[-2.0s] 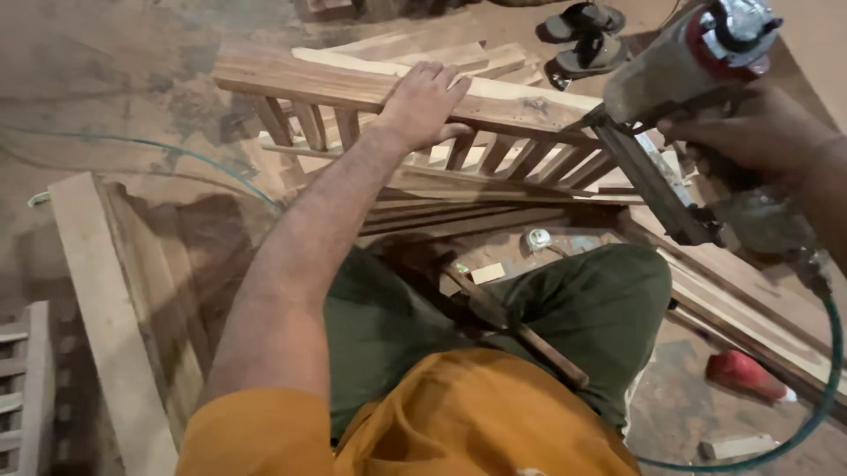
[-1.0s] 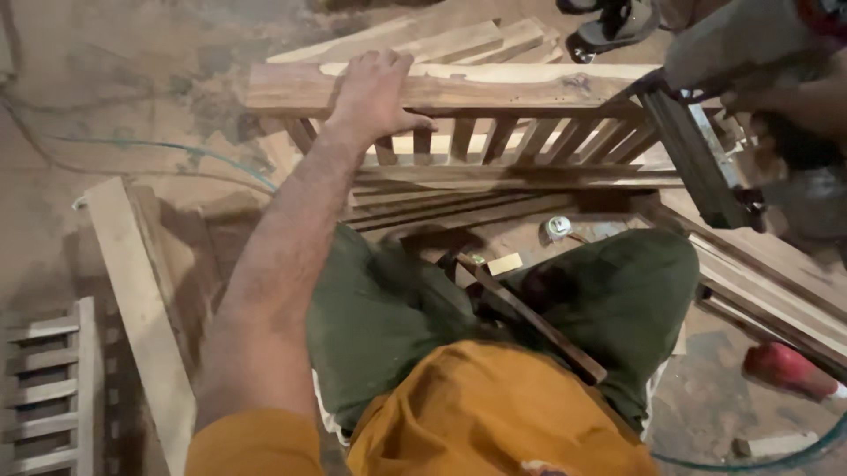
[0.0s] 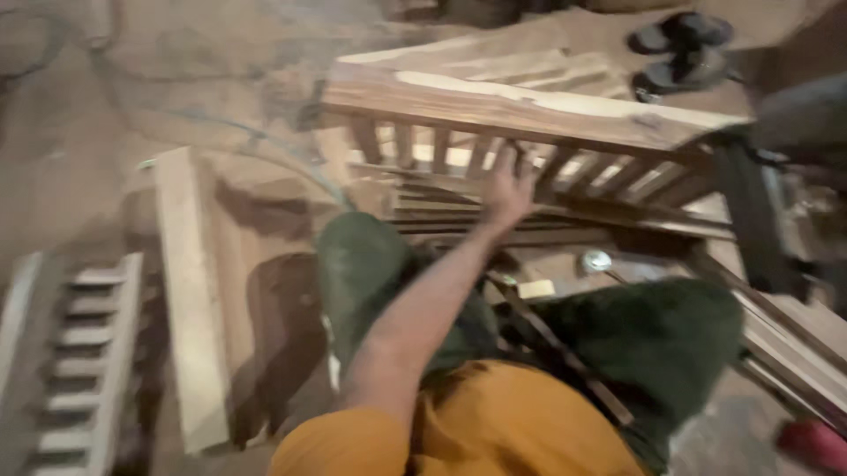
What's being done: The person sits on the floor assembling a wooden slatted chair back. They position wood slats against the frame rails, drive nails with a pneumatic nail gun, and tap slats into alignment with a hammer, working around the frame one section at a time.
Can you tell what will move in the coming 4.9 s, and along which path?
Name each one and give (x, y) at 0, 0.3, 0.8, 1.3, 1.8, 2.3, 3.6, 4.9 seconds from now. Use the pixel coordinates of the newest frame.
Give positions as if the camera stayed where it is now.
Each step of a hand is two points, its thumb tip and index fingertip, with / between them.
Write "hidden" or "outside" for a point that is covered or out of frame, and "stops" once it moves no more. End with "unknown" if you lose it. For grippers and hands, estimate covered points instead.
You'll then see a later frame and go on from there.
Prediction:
pneumatic nail gun: (801, 165) (839, 181) (834, 178) (835, 185) (824, 174) (816, 173) (813, 189) (805, 157)
left hand: (529, 154)/(520, 139) (527, 148)/(521, 153) (529, 137)/(528, 136) (530, 139)/(518, 132) (476, 129)/(489, 118) (477, 131)/(496, 121) (495, 152)/(427, 110) (535, 142)/(474, 102)
right hand: (792, 155)/(796, 154) (791, 176)/(791, 166) (796, 171)/(795, 154) (801, 181)/(803, 167) (791, 179)/(797, 140) (782, 171)/(781, 142) (782, 191)/(775, 192) (770, 165)/(767, 147)

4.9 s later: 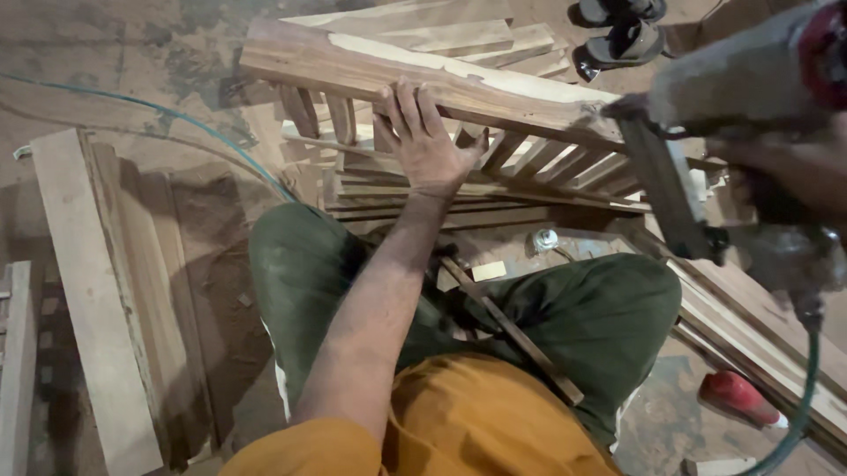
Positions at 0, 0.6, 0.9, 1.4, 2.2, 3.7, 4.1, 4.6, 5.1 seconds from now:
pneumatic nail gun: (741, 139) (605, 96) (593, 96) (587, 87) (599, 76) (597, 99) (700, 100) (688, 289) (663, 326)
wooden slatted chair back: (487, 124) (465, 120) (464, 122) (466, 122) (468, 127) (466, 129) (481, 138) (488, 138) (500, 147)
left hand: (487, 127)/(421, 86) (464, 130)/(412, 84) (465, 131)/(414, 87) (477, 141)/(417, 91) (477, 139)/(416, 91) (470, 142)/(421, 91) (473, 154)/(422, 92) (423, 136)/(416, 48) (463, 151)/(464, 83)
right hand: (711, 147)/(707, 129) (582, 101)/(582, 85) (569, 104)/(570, 83) (564, 99)/(570, 90) (571, 78)/(586, 70) (576, 106)/(587, 99) (678, 64)/(673, 59) (683, 290)/(677, 279) (670, 312)/(649, 320)

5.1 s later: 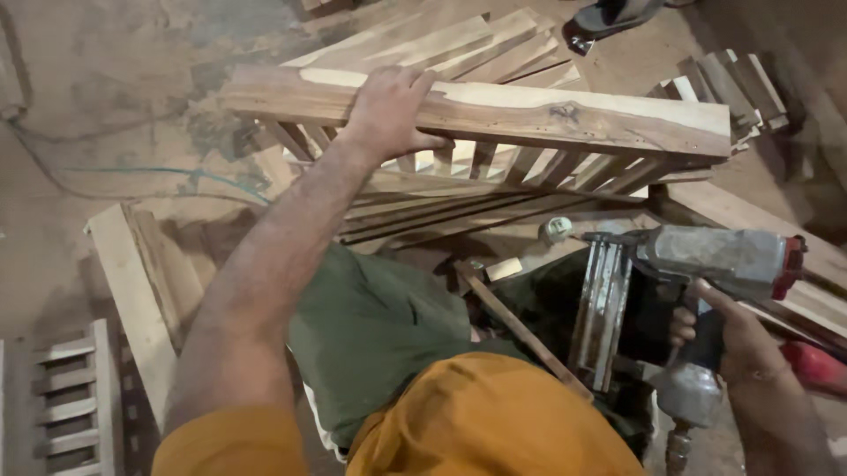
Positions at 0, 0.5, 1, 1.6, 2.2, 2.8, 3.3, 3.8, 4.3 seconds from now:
pneumatic nail gun: (682, 297) (672, 280) (672, 297) (671, 293) (672, 310) (685, 292) stops
wooden slatted chair back: (476, 138) (489, 128) (529, 111) (532, 109) (536, 111) (538, 105) (537, 107) stops
left hand: (443, 148)/(432, 81) (440, 140)/(420, 62) (486, 124)/(471, 51) (470, 125)/(431, 64) (465, 78)/(437, 59) (462, 106)/(435, 61) (460, 125)/(437, 59) (462, 129)/(436, 64) (465, 133)/(436, 68)
right hand: (697, 281)/(676, 292) (670, 265)/(650, 271) (682, 287)/(655, 298) (670, 284)/(651, 292) (687, 307)/(663, 322) (733, 282)/(733, 281) (469, 122)/(475, 124) (473, 116)/(470, 106) (472, 122)/(467, 120)

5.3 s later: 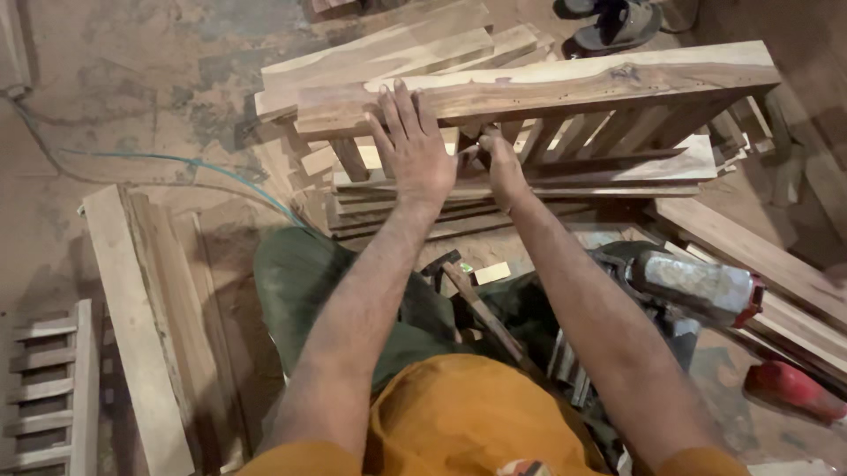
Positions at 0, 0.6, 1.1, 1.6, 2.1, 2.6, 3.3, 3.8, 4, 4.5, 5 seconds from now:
pneumatic nail gun: (682, 301) (682, 301) (682, 301) (682, 301) (682, 301) (682, 301) (660, 290) (624, 95) (588, 93) (594, 100) (590, 107)
wooden slatted chair back: (536, 119) (538, 131) (535, 129) (535, 128) (536, 128) (533, 130) (529, 125) (519, 125) stops
left hand: (446, 137)/(415, 87) (476, 145)/(418, 84) (481, 138)/(424, 79) (477, 138)/(425, 82) (482, 146)/(425, 87) (485, 145)/(427, 85) (488, 145)/(430, 82) (487, 141)/(429, 79) (437, 121)/(430, 70) (491, 146)/(418, 102) (462, 130)/(477, 117)
right hand: (482, 132)/(462, 131) (491, 119)/(472, 122) (492, 121)/(476, 114) (492, 119)/(471, 120) (482, 154)/(485, 146) (706, 326)/(760, 320) (680, 292)/(677, 300) (652, 121)/(655, 96) (608, 108)/(616, 103) (606, 118)/(614, 117) (600, 125)/(606, 120)

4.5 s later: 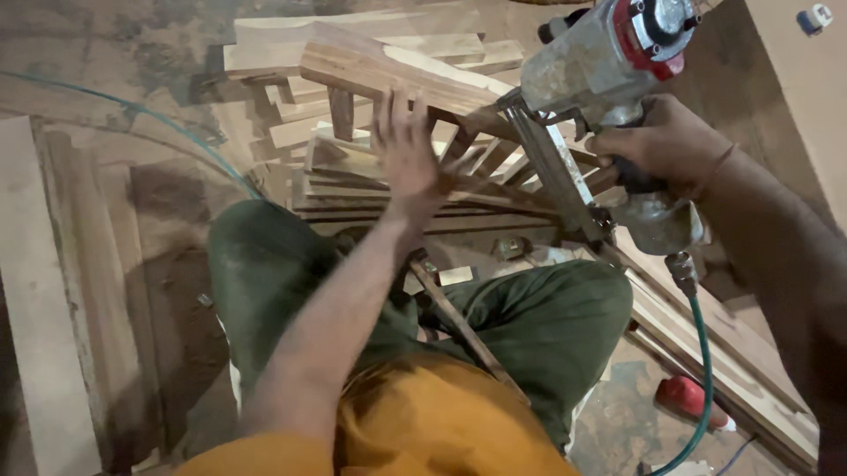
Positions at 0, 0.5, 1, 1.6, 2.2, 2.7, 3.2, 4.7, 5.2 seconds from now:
pneumatic nail gun: (609, 126) (605, 129) (593, 124) (592, 126) (597, 131) (604, 133) (599, 126) (591, 125) (593, 124)
left hand: (481, 152)/(421, 94) (453, 131)/(467, 121) (449, 121)/(467, 139) (448, 120)/(463, 141) (469, 127)/(461, 120) (473, 152)/(445, 119) (514, 179)/(485, 128) (493, 130)/(494, 132) (459, 125)/(456, 121)
right hand: (594, 145)/(600, 146) (589, 151)/(592, 147) (588, 154)/(600, 154) (592, 149)/(597, 144) (583, 154)/(582, 145) (582, 151)/(580, 142) (583, 150)/(582, 143) (589, 151)/(588, 147) (582, 152)/(581, 148)

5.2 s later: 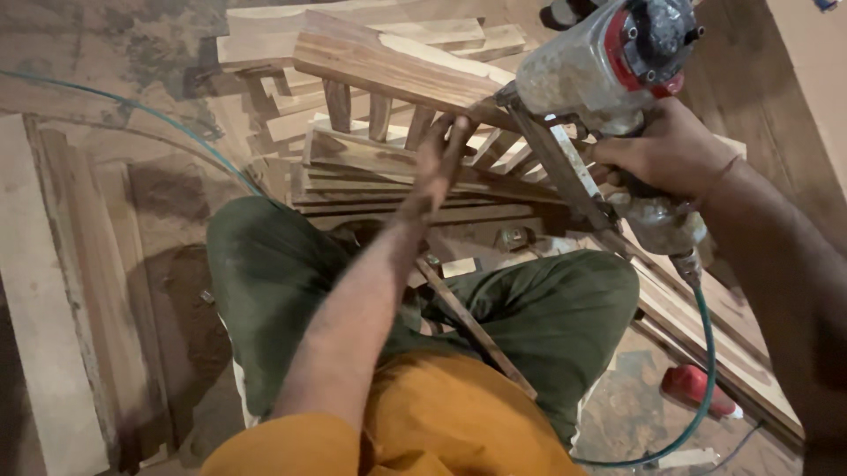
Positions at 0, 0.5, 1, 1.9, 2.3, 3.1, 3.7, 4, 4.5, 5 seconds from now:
pneumatic nail gun: (611, 130) (611, 132) (617, 124) (612, 90) (613, 85) (648, 88) (725, 412) (640, 435) (594, 425) (607, 424)
wooden slatted chair back: (503, 130) (502, 129) (507, 124) (493, 126) (491, 126) (503, 126) (512, 140) (495, 141) (530, 145) (525, 127)
left hand: (465, 119)/(460, 115) (448, 101)/(469, 124) (452, 96)/(475, 123) (455, 107)/(472, 129) (454, 107)/(466, 135) (454, 104)/(471, 122) (464, 125)/(448, 118) (450, 121)/(429, 100) (474, 159)/(446, 129) (463, 119)/(453, 53)
right hand: (593, 148)/(591, 144) (594, 151)/(593, 138) (603, 144)/(612, 132) (611, 108)/(613, 109) (608, 100)/(612, 101) (630, 98)/(635, 99) (704, 405)/(711, 405) (619, 435)/(640, 441) (591, 411)/(616, 417) (437, 304)/(438, 303)

